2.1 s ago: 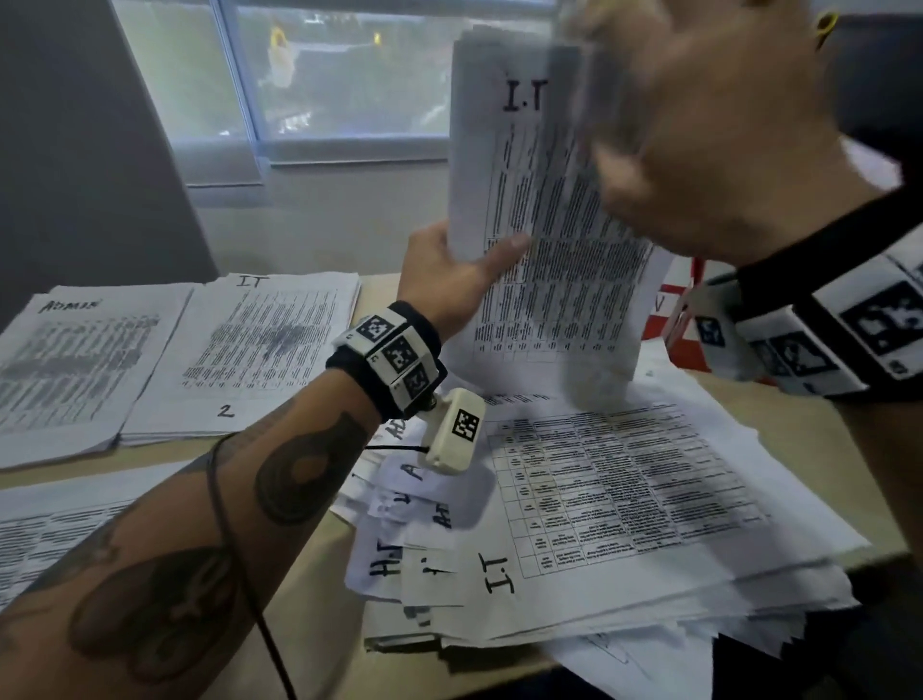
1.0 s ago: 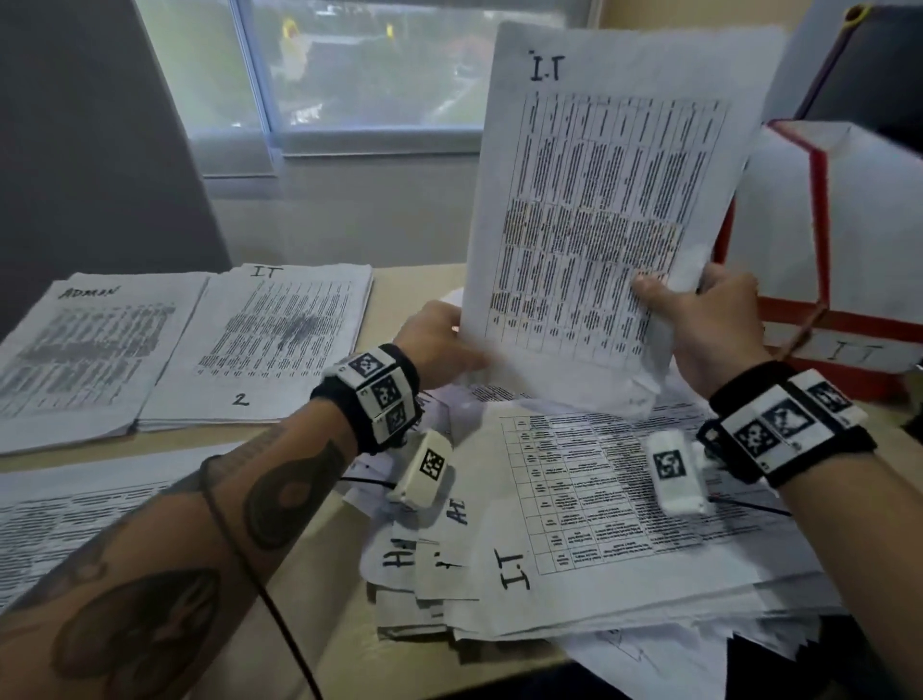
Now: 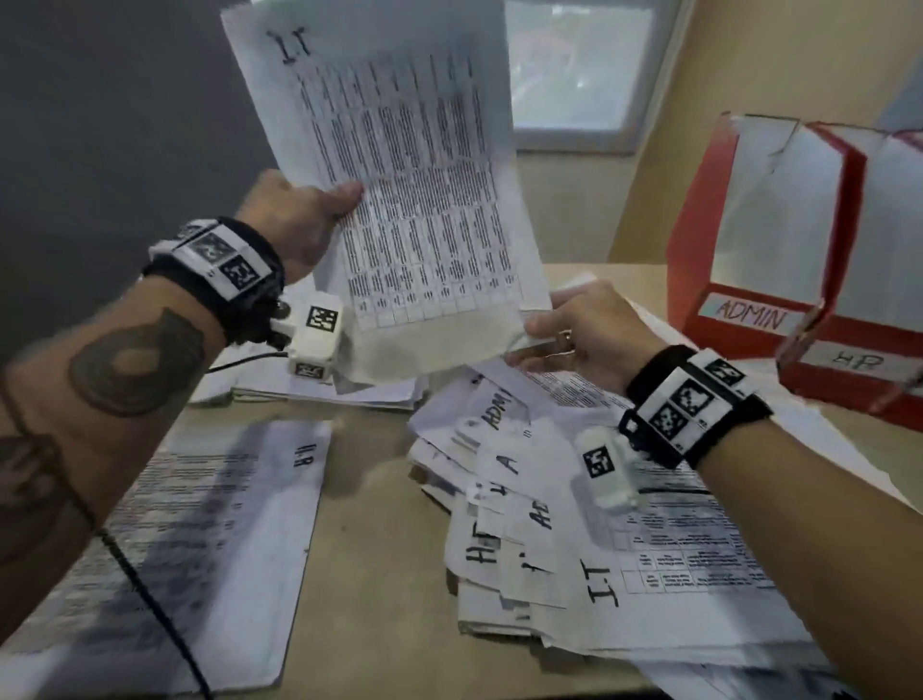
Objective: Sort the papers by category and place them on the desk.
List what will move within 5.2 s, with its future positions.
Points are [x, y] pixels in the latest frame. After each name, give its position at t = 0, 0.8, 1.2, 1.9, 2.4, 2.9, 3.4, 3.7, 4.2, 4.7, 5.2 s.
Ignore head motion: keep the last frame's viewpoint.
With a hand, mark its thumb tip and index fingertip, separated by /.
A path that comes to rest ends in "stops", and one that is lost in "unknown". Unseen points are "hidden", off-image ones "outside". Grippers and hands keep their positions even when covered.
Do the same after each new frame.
bundle of printed sheets marked I.T: [397, 188] [331, 175] [352, 272] [413, 335] [413, 335] hidden hidden hidden hidden hidden hidden
printed sheet marked I.T: [707, 541] [707, 541] [707, 541] [725, 530] [641, 250] [361, 287] [359, 320] [371, 317] stops
bundle of printed sheets marked ADMIN: [570, 387] [570, 387] [570, 387] [570, 387] [570, 387] [570, 387] [570, 387] [606, 392] [718, 345] [734, 442] [747, 444]
left hand: [365, 172]/[338, 208] [300, 178]/[281, 181] [324, 259]/[282, 276] [473, 291]/[451, 250] [561, 245]/[541, 256] [313, 283]/[289, 300] [318, 345]/[323, 273] [343, 294]/[339, 257] [617, 305]/[588, 305] [529, 415]/[475, 397] [502, 353]/[493, 353]
right hand: [531, 336]/[528, 330] [456, 305]/[447, 290] [513, 377]/[513, 373] [653, 460]/[647, 437] [719, 200]/[708, 190] [634, 431]/[634, 383] [637, 433]/[638, 353] [645, 405]/[653, 344] [798, 352]/[788, 329] [730, 365]/[720, 346] [723, 365]/[720, 345]

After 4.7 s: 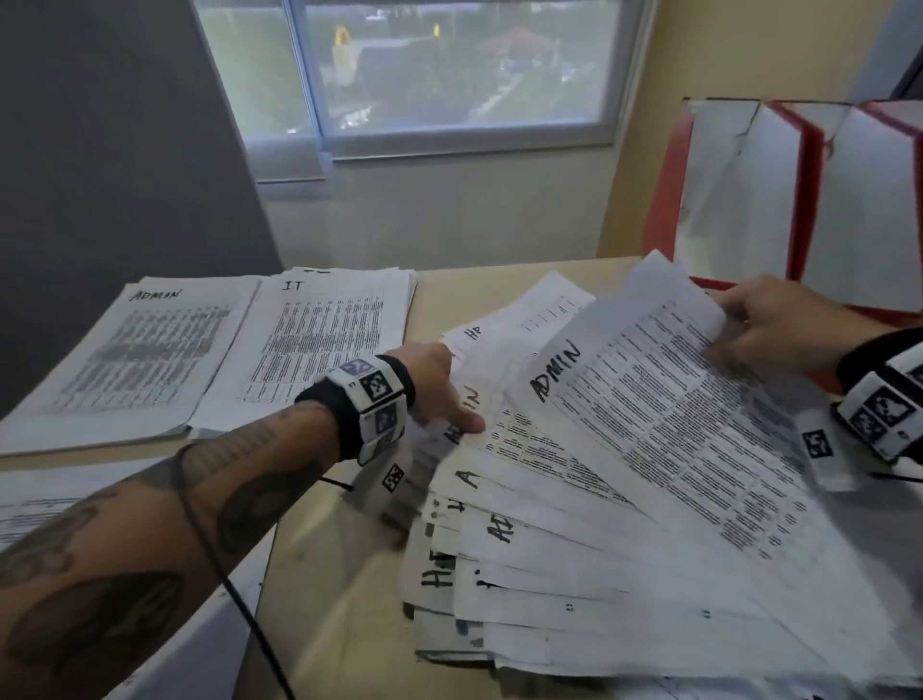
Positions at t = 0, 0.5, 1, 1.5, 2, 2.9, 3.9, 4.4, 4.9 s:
bundle of printed sheets marked ADMIN: [692, 440] [708, 447] [702, 394] [719, 426] [724, 431] [675, 435] [671, 209] [636, 223] [642, 226]
left hand: [491, 424]/[438, 410] [460, 363]/[452, 363] [522, 346]/[503, 343] [515, 435]/[460, 404] [466, 380]/[463, 364] [518, 378]/[511, 344] [565, 203]/[556, 172] [558, 252]/[540, 238] [557, 257]/[529, 271]
right hand: [694, 359]/[680, 340] [683, 359]/[679, 339] [726, 328]/[725, 265] [745, 348]/[750, 321] [770, 347]/[734, 336] [663, 349]/[637, 298] [820, 116]/[872, 75] [677, 239]/[684, 214] [690, 235]/[698, 211]

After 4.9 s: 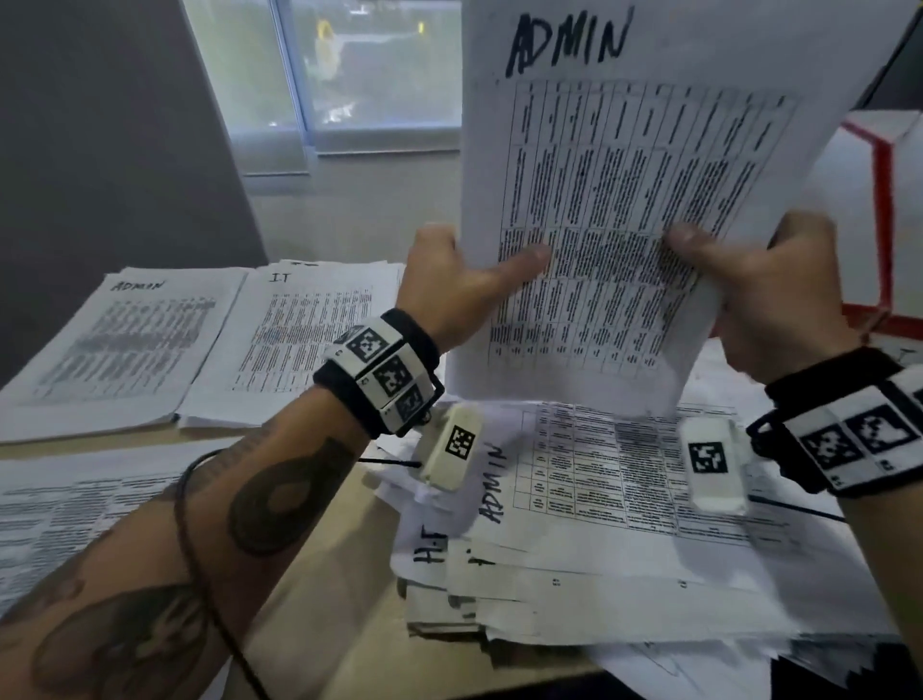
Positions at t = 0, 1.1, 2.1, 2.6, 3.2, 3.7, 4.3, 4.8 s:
bundle of printed sheets marked ADMIN: [627, 209] [596, 219] hidden hidden [135, 333] stops
few printed sheets marked ADMIN: [635, 473] [635, 473] [635, 473] [635, 473] [635, 473] [635, 473] [628, 441] [603, 397]
left hand: [545, 248]/[518, 262] [531, 294]/[514, 296] unknown
right hand: [670, 228]/[677, 206] [637, 280]/[664, 269] unknown

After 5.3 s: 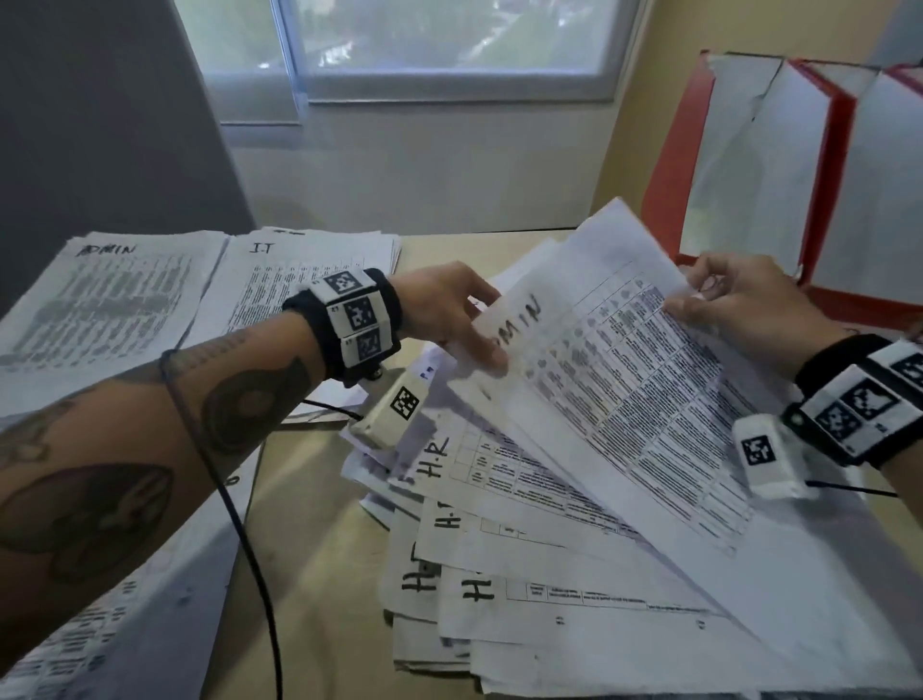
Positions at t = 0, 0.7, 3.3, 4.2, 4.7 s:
few printed sheets marked ADMIN: [649, 411] [683, 406] hidden [85, 327] [85, 327]
bundle of printed sheets marked H.R: [534, 483] [534, 483] [534, 483] [534, 483] [608, 463]
left hand: [504, 367]/[507, 339] [436, 338]/[447, 332] unknown
right hand: [664, 301]/[684, 302] [758, 326]/[753, 299] unknown

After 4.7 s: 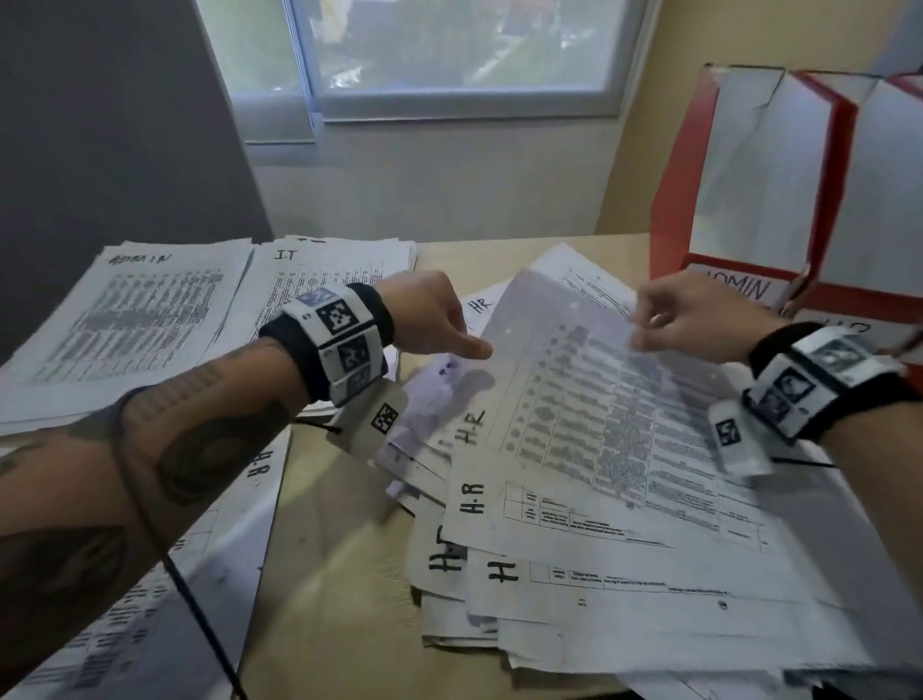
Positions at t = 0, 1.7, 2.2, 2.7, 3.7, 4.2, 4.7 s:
bundle of printed sheets marked H.R: [635, 419] hidden [716, 460] [716, 461] [716, 464] hidden hidden
left hand: [493, 349]/[459, 349] [526, 430]/[504, 384] [525, 284]/[526, 299] unknown

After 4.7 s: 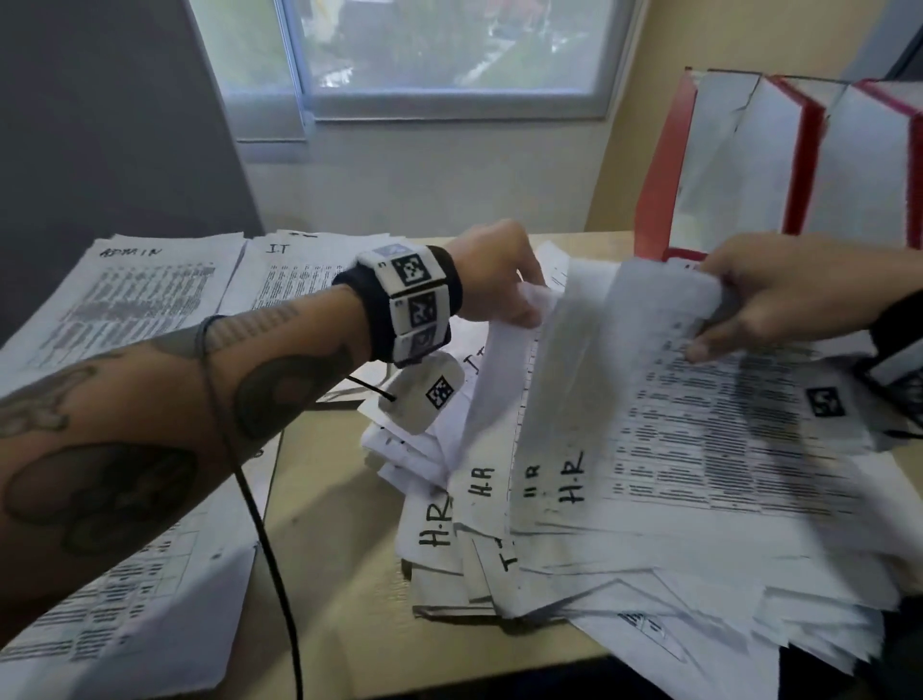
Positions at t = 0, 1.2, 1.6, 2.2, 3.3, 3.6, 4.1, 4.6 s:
bundle of printed sheets marked H.R: hidden [709, 441] [697, 339] [676, 160] [659, 164] [647, 207] [482, 167] outside

